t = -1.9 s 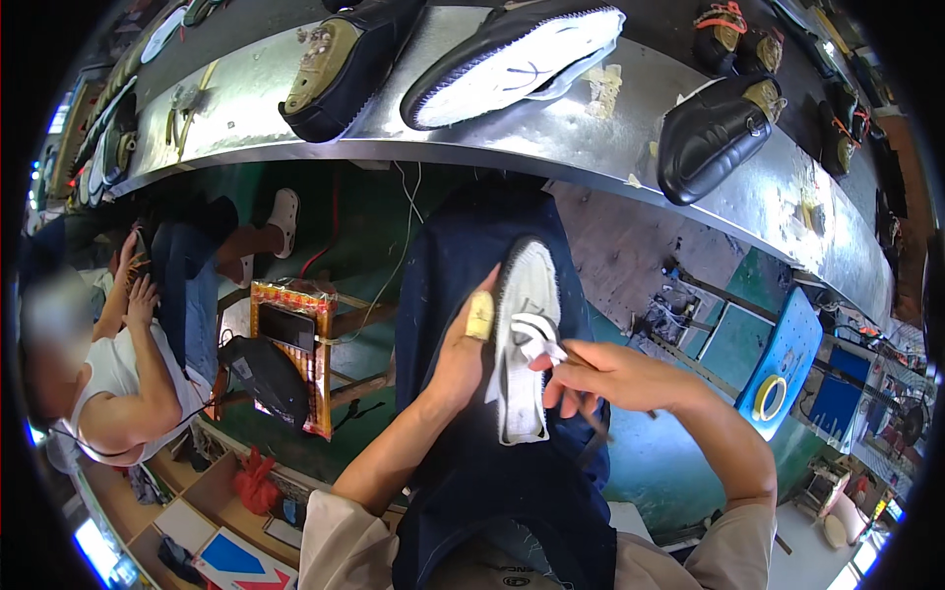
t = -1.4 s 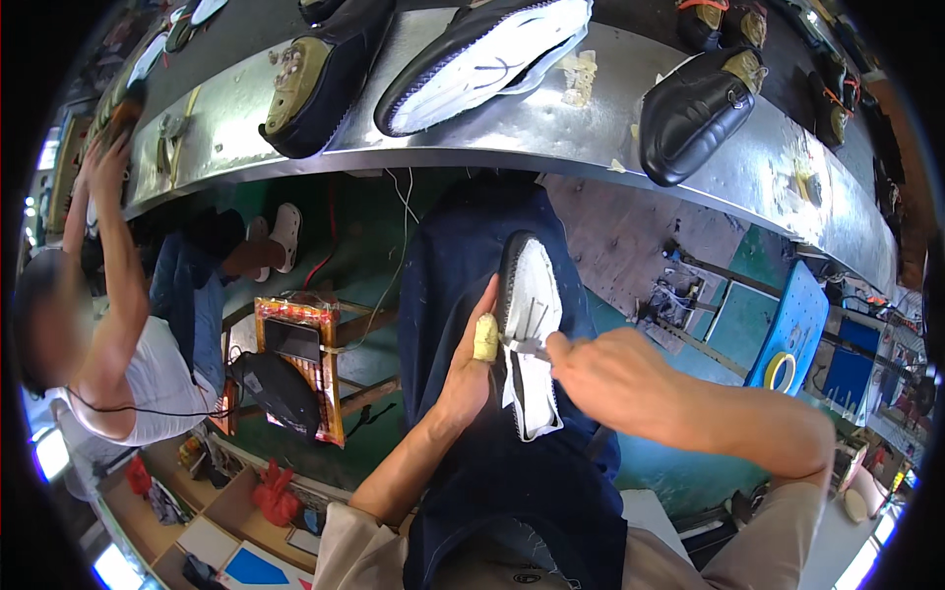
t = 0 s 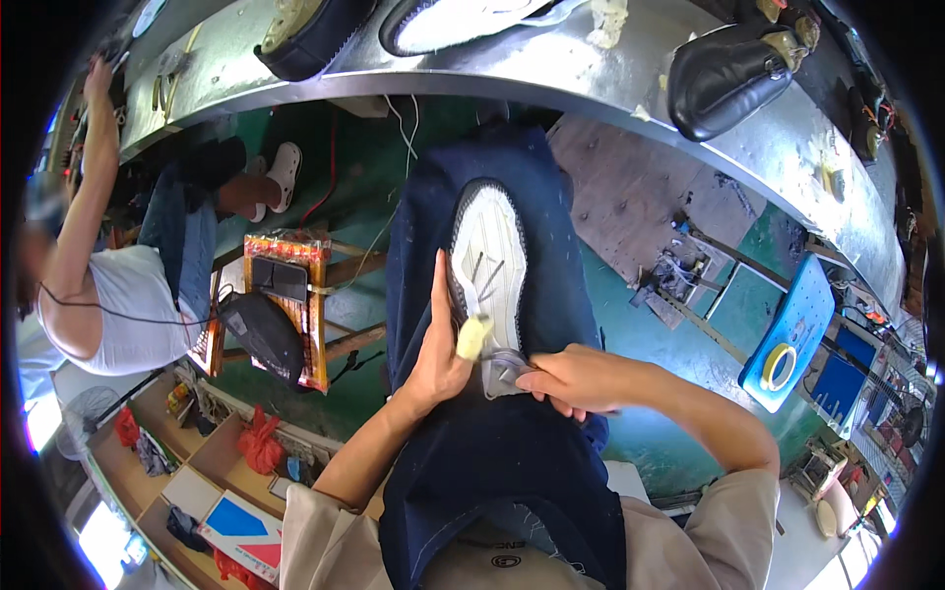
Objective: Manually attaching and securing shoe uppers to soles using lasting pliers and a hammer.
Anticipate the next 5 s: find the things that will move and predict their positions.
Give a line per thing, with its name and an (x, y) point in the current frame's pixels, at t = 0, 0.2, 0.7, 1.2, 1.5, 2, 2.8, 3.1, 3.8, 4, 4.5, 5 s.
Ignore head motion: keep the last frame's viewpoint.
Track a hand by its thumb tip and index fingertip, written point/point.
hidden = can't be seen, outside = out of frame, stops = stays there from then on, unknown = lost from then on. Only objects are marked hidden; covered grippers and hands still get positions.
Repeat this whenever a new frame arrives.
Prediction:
metal lasting pliers: (520, 369) (553, 367) (514, 295) (546, 282) (580, 278) (717, 293) (758, 46) (587, 203) (613, 191) (552, 263) (551, 275) (574, 276)
black shoe with white insole: (489, 288) (487, 287) (495, 298) (504, 299) (485, 300) (701, 73) outside stops
black shoe with white insole: (480, 18) (480, 18) (480, 18) (480, 18) (480, 18) outside (516, 120) (523, 285) (535, 289) (495, 297) (505, 304) (507, 302)
left hand: (484, 328)/(434, 256) (501, 353)/(429, 265) (450, 272)/(466, 234) (520, 299)/(493, 238) (492, 279)/(458, 232) (528, 41)/outside (517, 98)/outside (512, 239)/(500, 174) (530, 246)/(539, 185) (478, 236)/(483, 195) (500, 250)/(506, 200) (497, 256)/(518, 203)
right hand: (517, 388)/(549, 398) (555, 391)/(579, 381) (515, 316)/(522, 331) (533, 295)/(545, 291) (561, 305)/(573, 305) (806, 196)/(735, 148) (733, 87)/(731, 53) (559, 222)/(572, 191) (580, 204)/(591, 194) (552, 299)/(531, 283) (539, 297)/(556, 288) (553, 318)/(574, 310)

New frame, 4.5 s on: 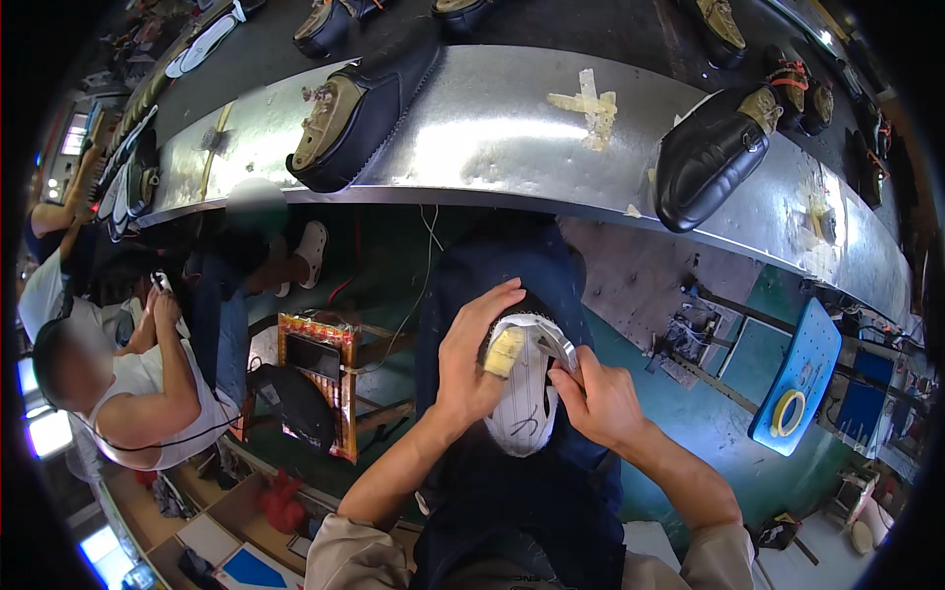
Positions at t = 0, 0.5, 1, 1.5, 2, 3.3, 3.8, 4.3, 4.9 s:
metal lasting pliers: (563, 354) (581, 355) (556, 314) (520, 407) (509, 415) (541, 398) (523, 356) (542, 324) (587, 315)
black shoe with white insole: (521, 383) (523, 381) (520, 369) (532, 365) (522, 347) (532, 355) (522, 360) (533, 350) (486, 428)
left hand: (514, 337)/(517, 292) (512, 341)/(528, 294) (502, 329)/(485, 289) (512, 356)/(517, 281) (482, 375)/(514, 372) (500, 401)/(485, 353) (500, 357)/(478, 306) (529, 360)/(493, 297) (439, 462)/(433, 408)
right hand: (552, 375)/(568, 365) (563, 394)/(583, 385) (554, 337)/(576, 334) (569, 414)/(561, 404) (516, 433)/(530, 422) (545, 415)/(560, 397) (531, 378)/(542, 366) (540, 336)/(553, 329) (578, 327)/(576, 333)

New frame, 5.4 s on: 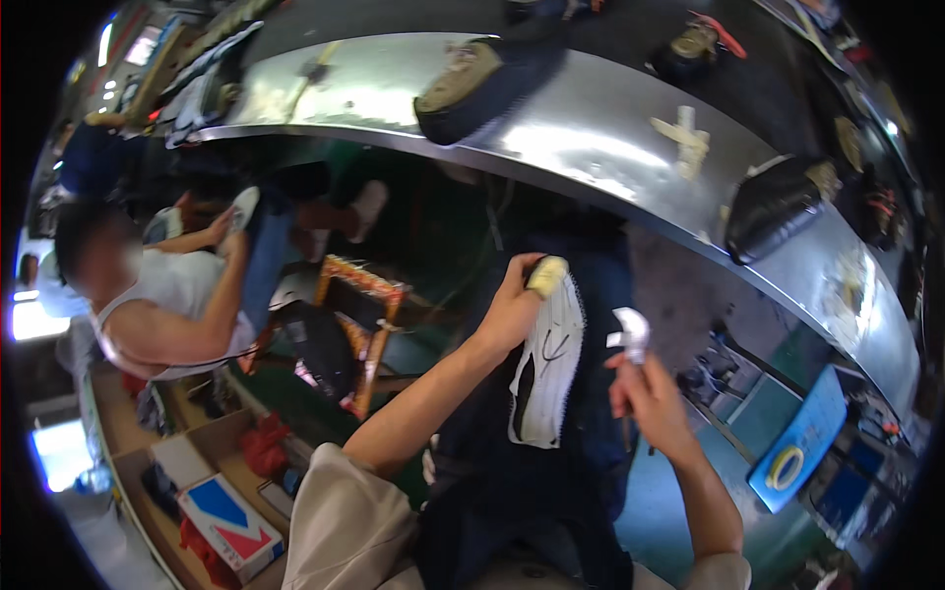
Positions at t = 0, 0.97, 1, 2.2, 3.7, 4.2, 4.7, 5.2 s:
metal lasting pliers: (632, 345) (588, 384) (595, 387) (566, 368) (572, 361) (594, 334) hidden hidden
black shoe with white insole: (546, 354) (582, 346) (582, 345) (568, 349) (570, 355) (565, 363) (721, 239) (843, 169)
black shoe with white insole: (487, 86) (487, 86) (487, 86) (487, 86) (487, 86) (487, 86) (487, 86) (467, 153)
left hand: (535, 266)/(548, 263) (522, 381)/(523, 343) (520, 392)/(522, 354) (536, 344)/(538, 310) (532, 328)/(540, 307) (572, 353)/(546, 301) (631, 220)/(612, 150) (389, 172)/(387, 160)
right hand: (619, 369)/(607, 365) (590, 404)/(609, 393) (600, 406)/(616, 393) (563, 387)/(586, 385) (572, 382)/(586, 388) (599, 354)/(616, 350) (777, 325)/(700, 297) (842, 172)/(852, 191)

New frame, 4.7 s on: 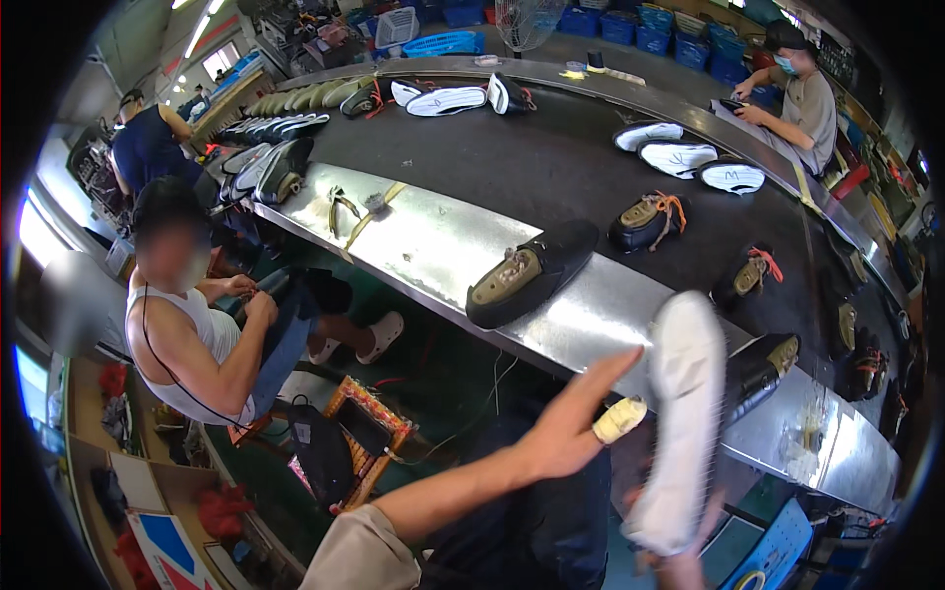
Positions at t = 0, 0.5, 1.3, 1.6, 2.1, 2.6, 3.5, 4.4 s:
metal lasting pliers: hidden hidden (563, 487) (572, 487) (586, 477) (530, 527) (535, 541) (549, 478)
black shoe with white insole: (679, 420) (812, 321) (788, 343) stops
black shoe with white insole: (532, 273) (494, 328) (536, 489) (539, 502) (542, 499) (548, 499) (546, 493) (542, 494)
left hand: (613, 405)/(606, 347) (427, 334)/(424, 321) (540, 451)/(547, 421) (543, 466)/(556, 436) (540, 463)/(558, 432) (515, 474)/(547, 437) (508, 520)/(512, 496) (528, 495)/(522, 441)
right hand: (730, 475)/(665, 458) (812, 321)/(822, 334) (566, 500)/(549, 491) (563, 506)/(568, 504) (566, 501)/(579, 500) (560, 545)/(561, 540) (539, 559)/(557, 558) (548, 495)/(565, 493)

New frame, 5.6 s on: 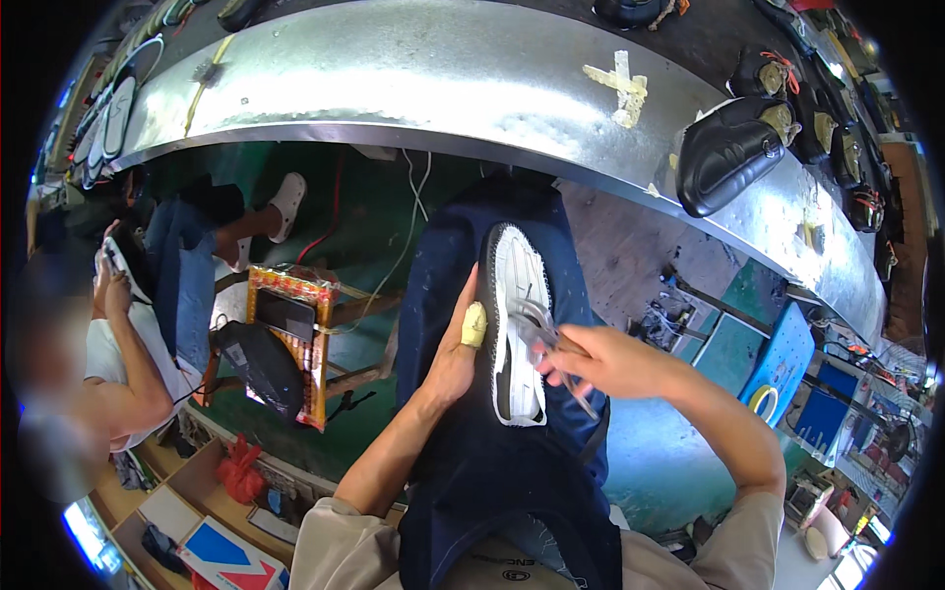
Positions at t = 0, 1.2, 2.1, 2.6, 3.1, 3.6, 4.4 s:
metal lasting pliers: (546, 344) (524, 402) (511, 328) (536, 297) (593, 270) (562, 81) (562, 81)
black shoe with white insole: (517, 324) (494, 325) (489, 334) (496, 328) (489, 318) (475, 318) (799, 41)
left hand: (476, 308)/(472, 268) (488, 338)/(448, 289) (454, 303)/(469, 282) (499, 315)/(476, 271) (470, 290)/(475, 276) (426, 307)/(449, 295) (474, 43)/(469, 11)
right hand: (545, 361)/(550, 361) (531, 412)/(554, 403) (504, 352)/(522, 350) (522, 327)/(539, 313) (585, 275)/(578, 281) (545, 285)/(541, 238) (796, 31)/(794, 51)

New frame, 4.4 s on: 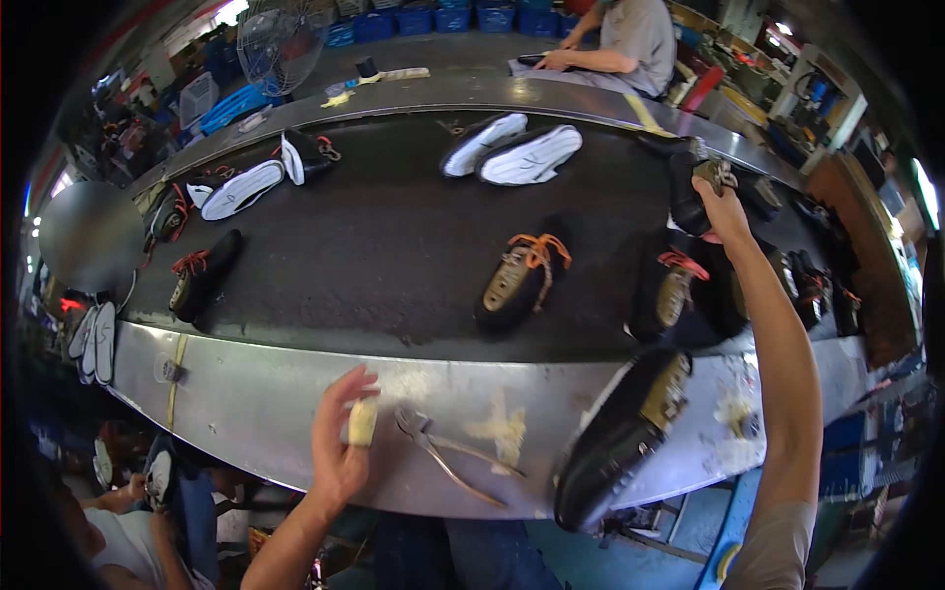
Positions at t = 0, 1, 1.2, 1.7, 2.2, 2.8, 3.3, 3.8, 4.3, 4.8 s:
metal lasting pliers: (443, 450) (443, 450) (443, 450) (443, 450) (441, 425) (473, 552) outside outside outside (453, 580)
black shoe with white insole: (483, 145) (293, 375) (280, 418) (290, 429) stops
black shoe with white insole: (532, 156) (543, 277) (547, 340) (457, 583) (447, 575) outside outside stops
left hand: (370, 410)/(361, 368) (275, 429)/(260, 407) (289, 488)/(259, 464) (439, 559)/(451, 536) (413, 535)/(443, 529) (434, 553)/(419, 524) (430, 573)/(427, 542) (431, 572)/(424, 550) (431, 570)/(429, 542) (432, 567)/(432, 538)

